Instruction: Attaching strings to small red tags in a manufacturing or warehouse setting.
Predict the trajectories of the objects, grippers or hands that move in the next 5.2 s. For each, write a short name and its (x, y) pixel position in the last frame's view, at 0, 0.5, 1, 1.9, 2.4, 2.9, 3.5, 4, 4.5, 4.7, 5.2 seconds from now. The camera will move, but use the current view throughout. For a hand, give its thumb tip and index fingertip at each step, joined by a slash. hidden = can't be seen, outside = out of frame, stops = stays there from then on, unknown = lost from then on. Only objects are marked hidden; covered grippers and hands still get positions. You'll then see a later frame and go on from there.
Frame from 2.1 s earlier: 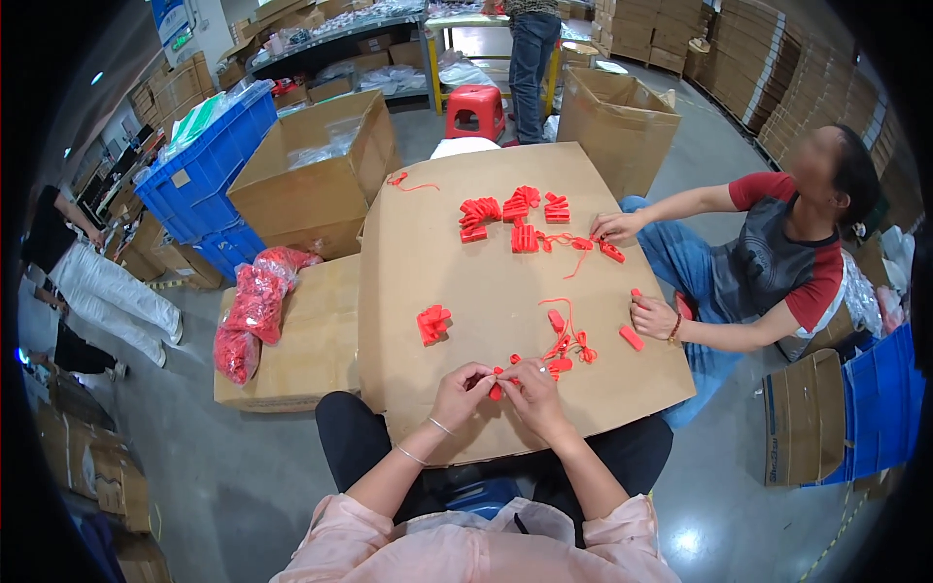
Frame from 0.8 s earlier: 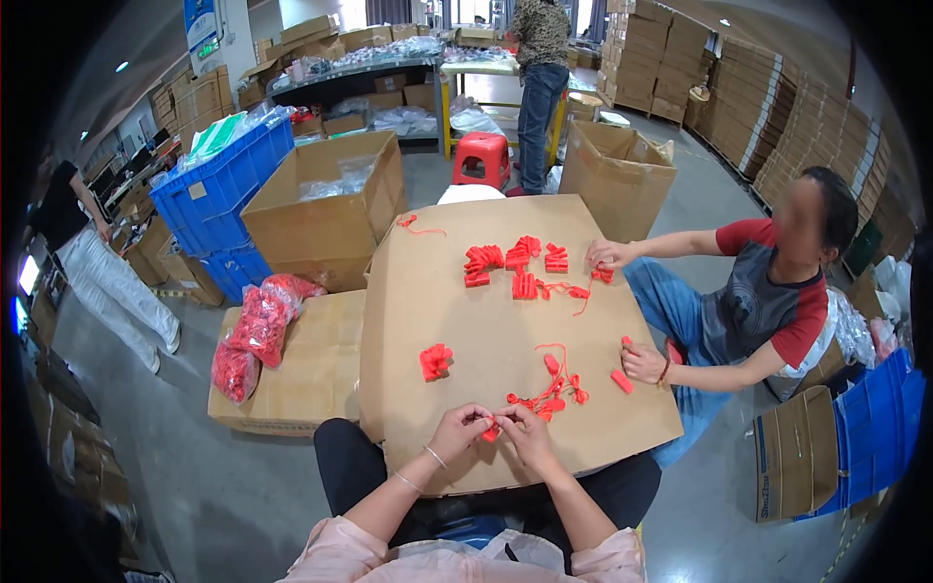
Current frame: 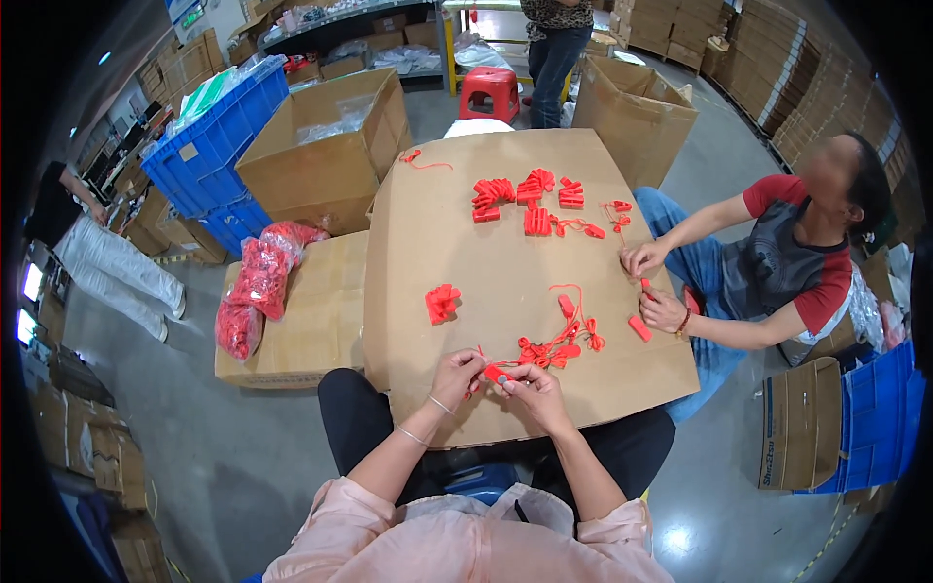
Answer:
red tag with bundled string: (491, 375) (483, 378) (499, 373) (508, 367) (501, 335) (481, 322) (481, 322) (517, 310) (504, 312) (499, 315) (466, 316)
left hand: (486, 359)/(488, 367) (484, 364)/(491, 361) (507, 372)/(510, 363) (505, 372)/(512, 357) (483, 339)/(488, 326) unknown
right hand: (510, 380)/(507, 373) (542, 373)/(540, 366) (518, 370)/(511, 364) (522, 363)/(517, 360) (505, 381)/(503, 368) (514, 376)/(507, 367) (533, 369)/(530, 365) (518, 396)/(522, 391) (508, 384)/(519, 371) (505, 379)/(515, 364) (541, 364)/(533, 346)

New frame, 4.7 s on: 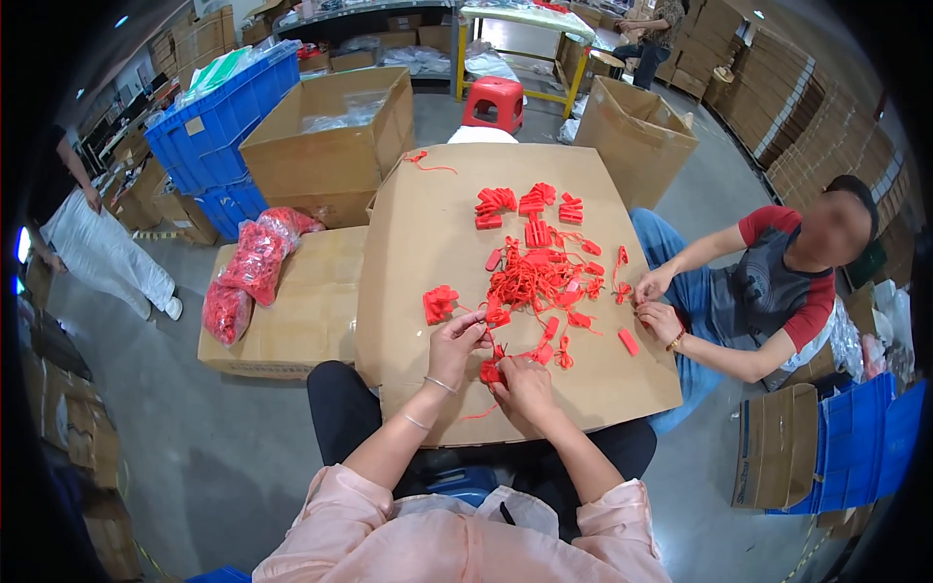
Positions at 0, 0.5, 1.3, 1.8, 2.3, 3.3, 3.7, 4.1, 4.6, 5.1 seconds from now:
red tag with bundled string: (496, 319) (463, 317) (490, 336) (449, 391) (459, 404) (478, 412) (440, 328) (412, 239) stops
left hand: (479, 323)/(483, 313) (445, 322)/(450, 312) (468, 335)/(479, 330) (438, 383)/(437, 381) (437, 400)/(444, 397) (466, 408)/(474, 407) (424, 324)/(430, 321) (404, 253)/(403, 247) (498, 327)/(500, 310) (453, 311)/(452, 298)
right hand: (495, 382)/(506, 368) (533, 369)/(527, 351) (554, 347)/(550, 335) (467, 395)/(460, 389) (477, 396)/(470, 384) (486, 400)/(484, 394) (477, 395)/(482, 374) (525, 398)/(526, 376) (540, 410)/(541, 403) (570, 380)/(578, 370)

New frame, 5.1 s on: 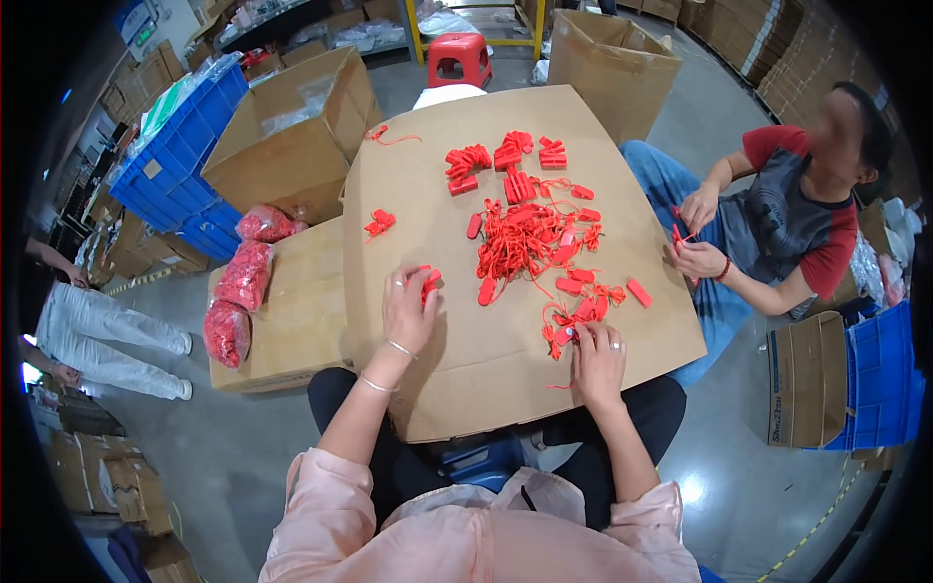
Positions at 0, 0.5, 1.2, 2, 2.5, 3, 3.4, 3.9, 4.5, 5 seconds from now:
red plastic tag: hidden (416, 279) (450, 310) (438, 341) (400, 346) (400, 347) (397, 347) (398, 381) (396, 385) (393, 361)
bundled red string: hidden hidden hidden (480, 331) (439, 343) (440, 349) (441, 348) (422, 374) (419, 374) (452, 361)
red string bundle with tag: hidden (588, 309) (572, 315) (563, 296) (637, 291) (638, 299) stops
red tag cluster with white dot: (564, 334) (564, 334) (548, 341) (521, 342) stops
left hand: (436, 293)/(432, 280) (414, 283)/(410, 279) (469, 310)/(465, 309) (461, 338)/(466, 339) (422, 342)/(429, 341) (421, 343)/(430, 342) (416, 341)/(424, 346) (412, 382)/(407, 389) (408, 383)/(404, 390) (410, 357)/(401, 353)
right hand: (578, 346)/(585, 333) (598, 325)/(600, 321) (583, 296)/(581, 298) (605, 280)/(599, 284) (651, 276)/(648, 278) (438, 369)/(448, 346) (469, 354)/(471, 327) (508, 327)/(505, 316) (456, 343)/(458, 335) (497, 365)/(488, 352)

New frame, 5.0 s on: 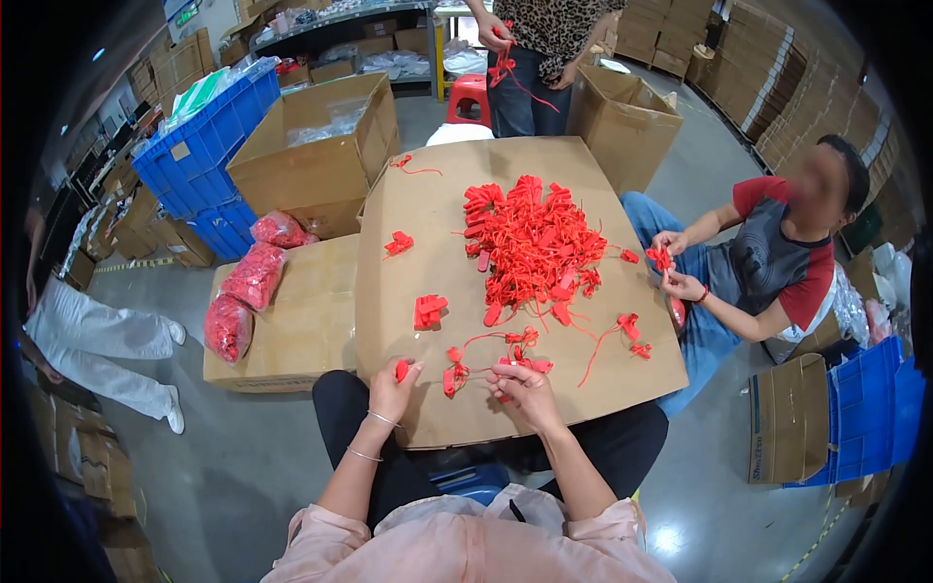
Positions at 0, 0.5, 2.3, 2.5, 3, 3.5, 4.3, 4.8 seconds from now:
red plastic tag: (401, 370) (454, 378) (460, 395) (461, 396) (461, 396) (458, 395) (453, 394) (464, 402)
bundled red string: (459, 373) (469, 376) (474, 395) (475, 394) (472, 395) (469, 394) (465, 393) (475, 400)
left hand: (418, 367)/(409, 363) (457, 382)/(463, 377) (468, 400)/(477, 389) (471, 399)/(479, 391) (466, 401)/(477, 390) (468, 392)/(475, 378) (475, 374)/(469, 384) (479, 380)/(486, 383)
right hand: (501, 380)/(493, 368) (499, 377)/(497, 372) (477, 400)/(477, 391) (479, 401)/(481, 392) (475, 402)/(478, 392) (472, 406)/(477, 397) (527, 356)/(523, 351) (486, 387)/(485, 383)

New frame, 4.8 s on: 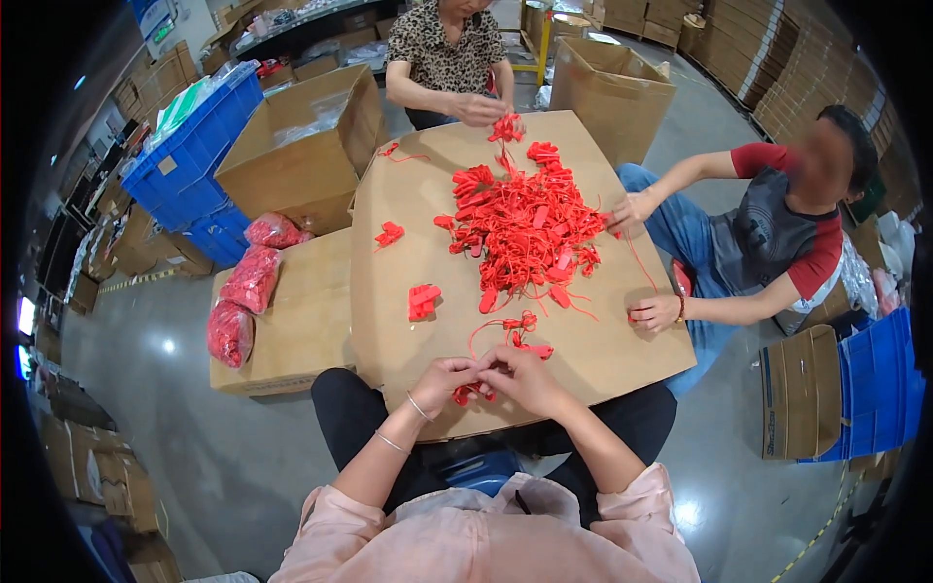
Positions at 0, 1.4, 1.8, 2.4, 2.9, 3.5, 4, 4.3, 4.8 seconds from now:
red plastic tag: (464, 392) (461, 368) (462, 373) (459, 374) (472, 385) (466, 389) (469, 371) (470, 361) (468, 363)
bundled red string: (474, 391) (479, 372) (489, 379) (473, 384) (473, 392) (460, 400) (466, 367) stops
left hand: (477, 369)/(485, 372) (477, 359)/(481, 358) (479, 365)/(481, 363) (474, 367)/(476, 365) (475, 366)/(482, 372) (459, 362)/(468, 367) (475, 369)/(479, 366) (467, 358)/(467, 356) (472, 364)/(469, 352)
right hand: (484, 377)/(482, 373) (489, 370)/(489, 364) (492, 364)/(494, 360) (483, 369)/(487, 366) (487, 366)/(487, 366) (485, 388)/(483, 384) (501, 363)/(501, 357) (481, 373)/(484, 357) (485, 365)/(483, 357)

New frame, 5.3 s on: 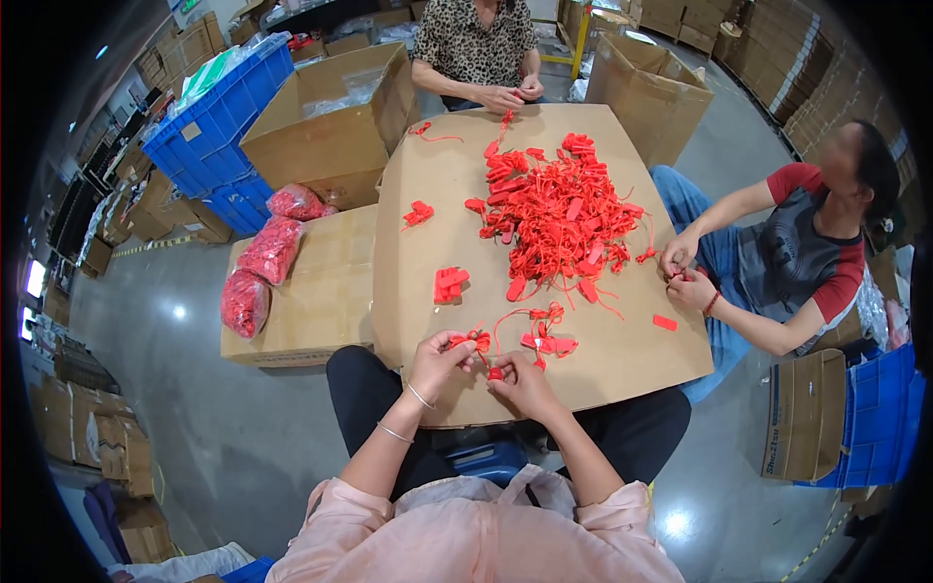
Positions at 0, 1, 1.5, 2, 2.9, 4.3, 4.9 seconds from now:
red plastic tag: (465, 343) (485, 362) (421, 221) stops
bundled red string: (478, 343) (473, 354) (411, 218) stops
red tag cluster with white dot: (550, 344) (550, 344) (550, 344) (550, 344) (550, 344) (430, 244) (428, 241)
bundled red string: (545, 313) (545, 313) (545, 313) (545, 313) (490, 389) (548, 413) (543, 396)
red plastic tag: hidden hidden hidden hidden (457, 276) (418, 261) (462, 333)
left hand: (472, 345)/(473, 340) (483, 359)/(485, 354) (411, 224)/(412, 223) (465, 285)/(459, 273) (455, 271)/(448, 266) (429, 263)/(419, 257) (464, 338)/(472, 330)
right hand: (492, 381)/(499, 366) (501, 353)/(501, 346) (530, 374)/(529, 370) (532, 342)/(540, 339) (505, 416)/(506, 406) (535, 394)/(532, 379) (530, 364)/(525, 356)

